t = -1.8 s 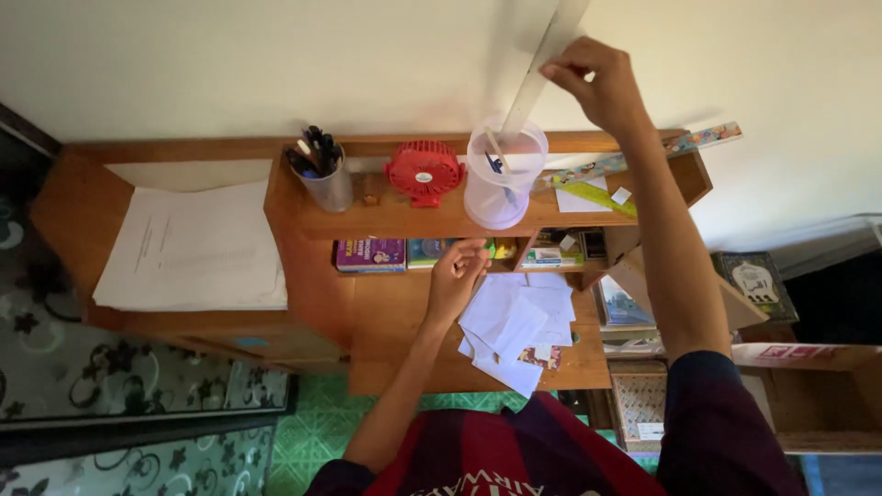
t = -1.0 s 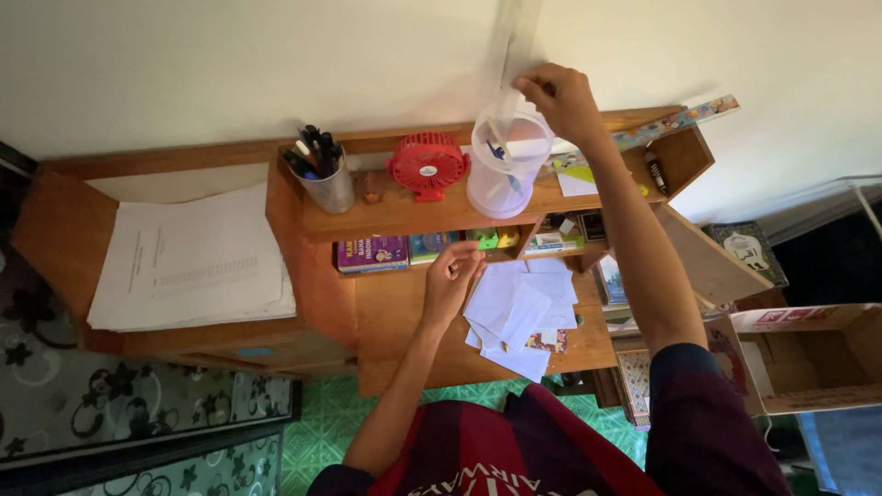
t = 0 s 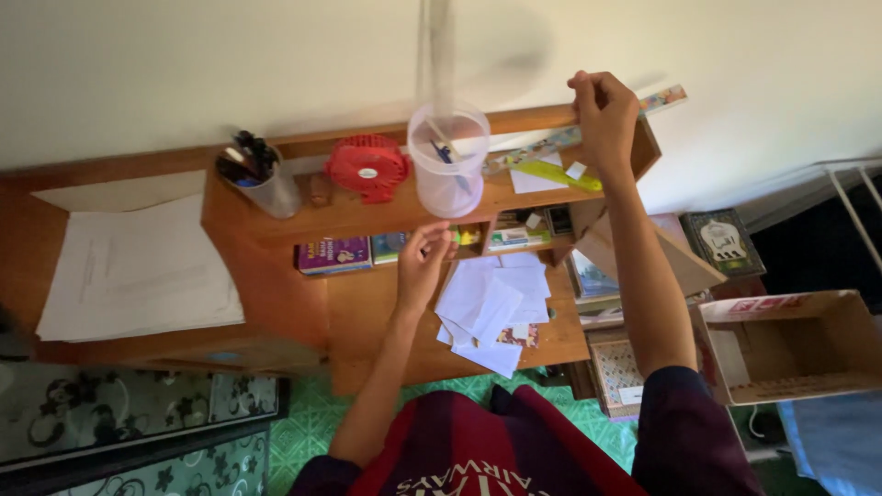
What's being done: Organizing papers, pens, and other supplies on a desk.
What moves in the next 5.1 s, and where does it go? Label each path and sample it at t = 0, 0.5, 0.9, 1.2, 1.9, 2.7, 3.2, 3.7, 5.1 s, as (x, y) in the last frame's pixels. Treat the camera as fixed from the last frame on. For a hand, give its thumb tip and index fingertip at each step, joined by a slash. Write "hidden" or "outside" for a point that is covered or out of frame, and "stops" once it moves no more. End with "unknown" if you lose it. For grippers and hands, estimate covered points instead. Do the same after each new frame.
colorful patterned ruler: (568, 136) (568, 136) (568, 136) (593, 133) (607, 32) (447, 44) (439, 43) (446, 66) (446, 66)
yellow ruler: (557, 175) (557, 175) (557, 175) (557, 175) (557, 175) (557, 175) (557, 175) (557, 175) (531, 174)
left hand: (447, 236)/(449, 226) (488, 232)/(489, 223) (496, 235)/(495, 225) (490, 240)/(488, 232) (464, 232)/(463, 221) (419, 220)/(421, 208) (417, 229)/(420, 219) (424, 231)/(426, 221) (561, 212)/(558, 193)
right hand: (577, 73)/(569, 87) (616, 135)/(605, 150) (598, 139)/(590, 147) (596, 131)/(586, 139) outside (459, 45)/(463, 48) (449, 80)/(452, 71) (460, 79)/(472, 59) (567, 192)/(581, 170)

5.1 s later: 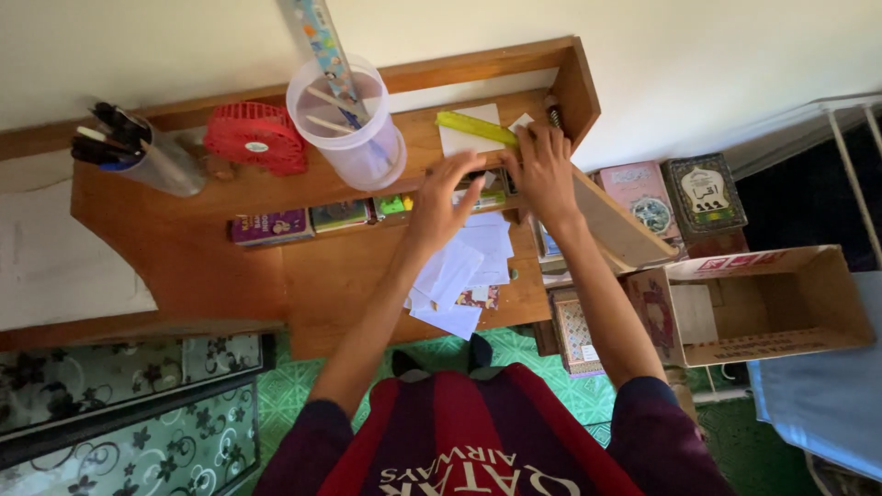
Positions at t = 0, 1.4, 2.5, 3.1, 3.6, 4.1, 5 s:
yellow ruler: (481, 130) (497, 150) (437, 25) (383, 53) (386, 66) (387, 70) hidden
left hand: (482, 182)/(479, 160) (496, 163)/(495, 132) (305, 175)/(284, 145) (279, 202)/(269, 183) (273, 229)/(267, 212) (274, 236)/(270, 219) (358, 277)/(356, 263)
right hand: (502, 155)/(518, 128) (530, 162)/(534, 149) outside (327, 33)/(324, 16) (339, 48)/(332, 34) (344, 51)/(337, 34) (468, 217)/(469, 214)

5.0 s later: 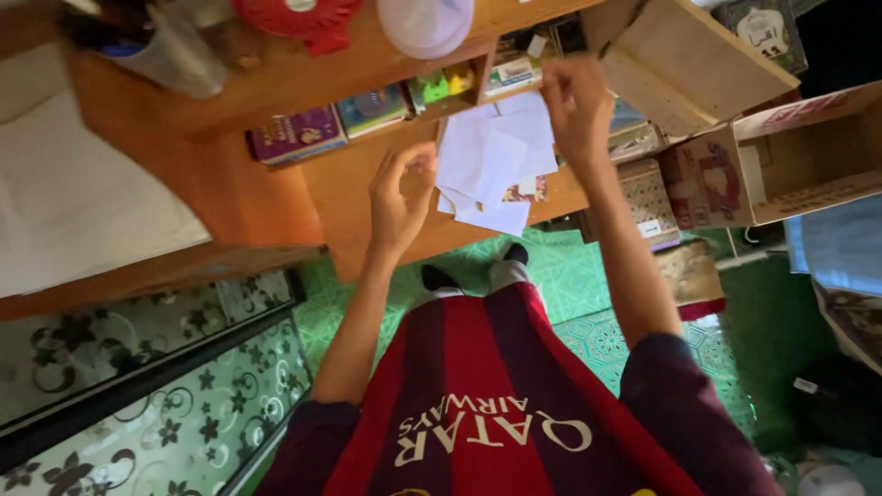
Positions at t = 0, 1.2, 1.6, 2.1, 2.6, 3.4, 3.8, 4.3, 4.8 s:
small dark stationery item: hidden (566, 162) (561, 174) (550, 74) (515, 54) hidden hidden hidden hidden
left hand: (432, 163)/(428, 145) (526, 217)/(506, 210) (531, 223)/(514, 213) (518, 186)/(501, 174) (477, 195)/(463, 187) (485, 202)/(470, 193) (496, 209)/(481, 198) (481, 181)/(461, 166) (474, 180)/(472, 174)
right hand: (547, 74)/(549, 70) (561, 166)/(562, 153) (556, 169)/(563, 162) (545, 84)/(544, 70) (516, 64)/(513, 48) (509, 76)/(505, 51) (529, 165)/(526, 152) (565, 198)/(564, 189) (581, 191)/(578, 185)

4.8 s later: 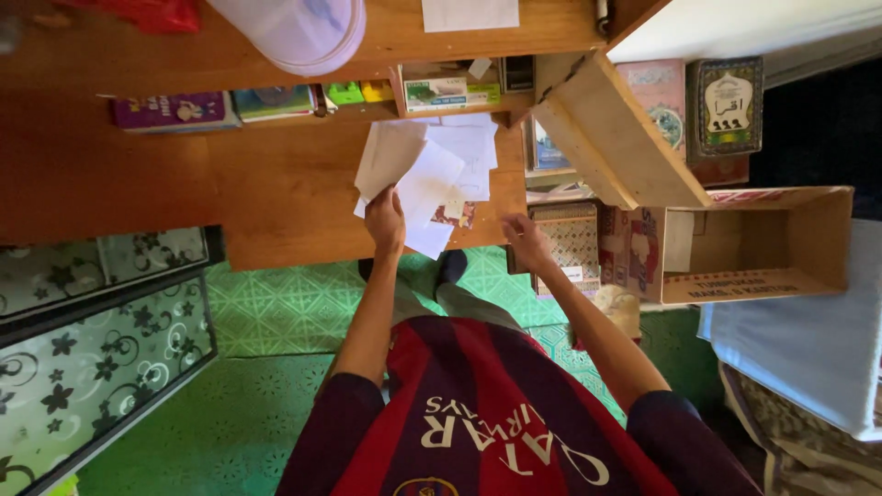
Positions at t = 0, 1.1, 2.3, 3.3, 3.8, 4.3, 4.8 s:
wooden cabinet door: (616, 134) (610, 133) (489, 102) (458, 97) (479, 107) stops
folded handwritten sheet: (389, 158) (411, 181) (374, 179) (346, 192) (397, 195) (452, 192) (460, 185)
small folded white paper: hidden hidden hidden hidden hidden (400, 190) (377, 200)
left hand: (396, 190)/(395, 183) (374, 197)/(369, 191) (364, 197)/(363, 191) (347, 206)/(343, 202) (375, 207)/(378, 201) (389, 202)/(380, 201) (417, 194)/(429, 189)
right hand: (504, 225)/(505, 217) (730, 172)/(718, 152) (432, 138)/(441, 128) (414, 102)/(428, 93) (431, 186)/(424, 196) (477, 197)/(472, 205) (493, 185)/(488, 196)

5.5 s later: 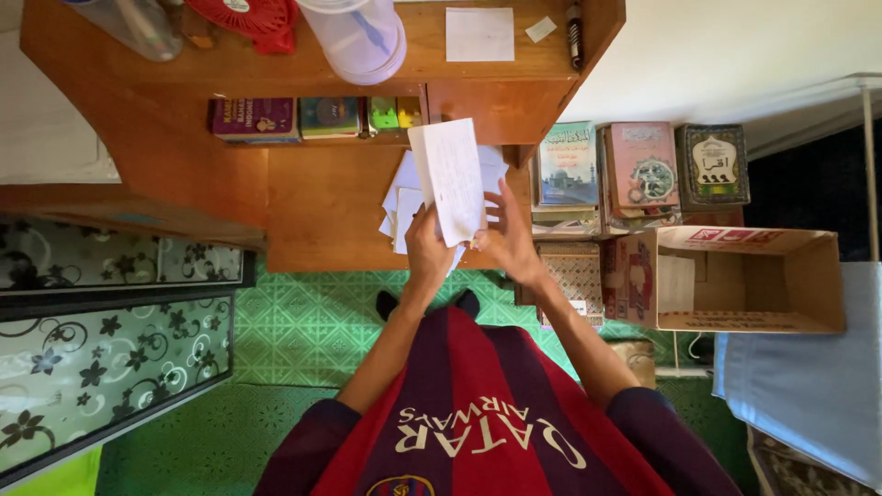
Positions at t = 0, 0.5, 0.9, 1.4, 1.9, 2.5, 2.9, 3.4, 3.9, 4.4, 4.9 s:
folded handwritten sheet: (449, 179) (465, 169) (468, 167) (486, 164) (480, 149) (491, 164) (462, 174) (479, 180) (482, 168) (493, 155) (486, 156)
left hand: (464, 225)/(452, 195) (443, 217)/(436, 201) (448, 227)/(443, 211) (486, 235)/(449, 181) (470, 223)/(447, 177) (469, 206)/(462, 187) (427, 186)/(433, 173) (440, 191)/(451, 184) (447, 200)/(452, 190) (452, 195)/(428, 160) (447, 201)/(440, 179)
right hand: (478, 236)/(501, 180) (505, 202)/(495, 197) (526, 188)/(513, 182) (520, 187)/(505, 182) (518, 179)/(500, 185) (524, 187)/(487, 182) (551, 168)/(554, 145) (554, 166)/(530, 168) (548, 172)/(536, 172) (560, 171)/(547, 168) (553, 176)/(540, 173)

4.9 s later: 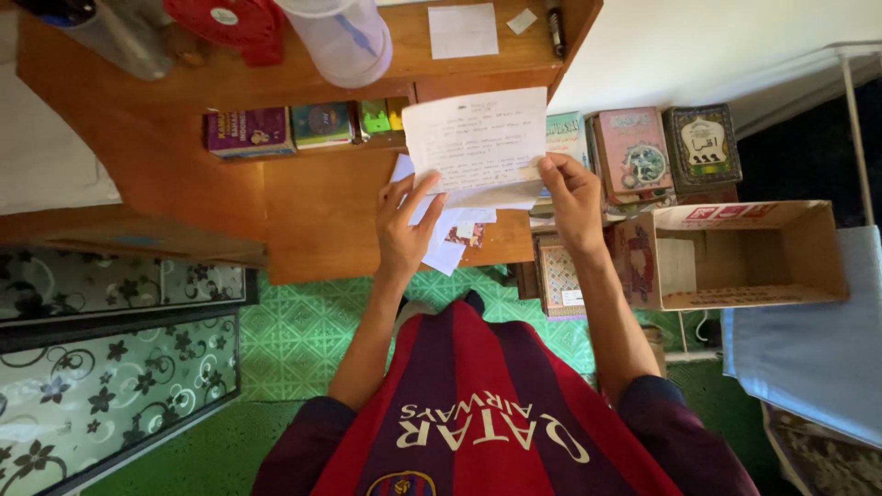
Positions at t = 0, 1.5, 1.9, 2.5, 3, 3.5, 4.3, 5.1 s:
folded handwritten sheet: (477, 149) (508, 202) (640, 205) (771, 215) (663, 247) (648, 260) (717, 229) hidden
left hand: (442, 196)/(434, 175) (443, 191)/(449, 187) (586, 184)/(582, 186) (721, 184)/(697, 161) (680, 182)/(670, 173) (681, 181)/(672, 174) (564, 186)/(558, 183) (345, 227)/(335, 219)
right hand: (544, 163)/(531, 162) (571, 204)/(561, 204) (699, 227)/(688, 227) (827, 232)/(814, 234) (697, 250)/(697, 254) (674, 265)/(675, 272) (729, 211)/(732, 218) (450, 208)/(455, 201)

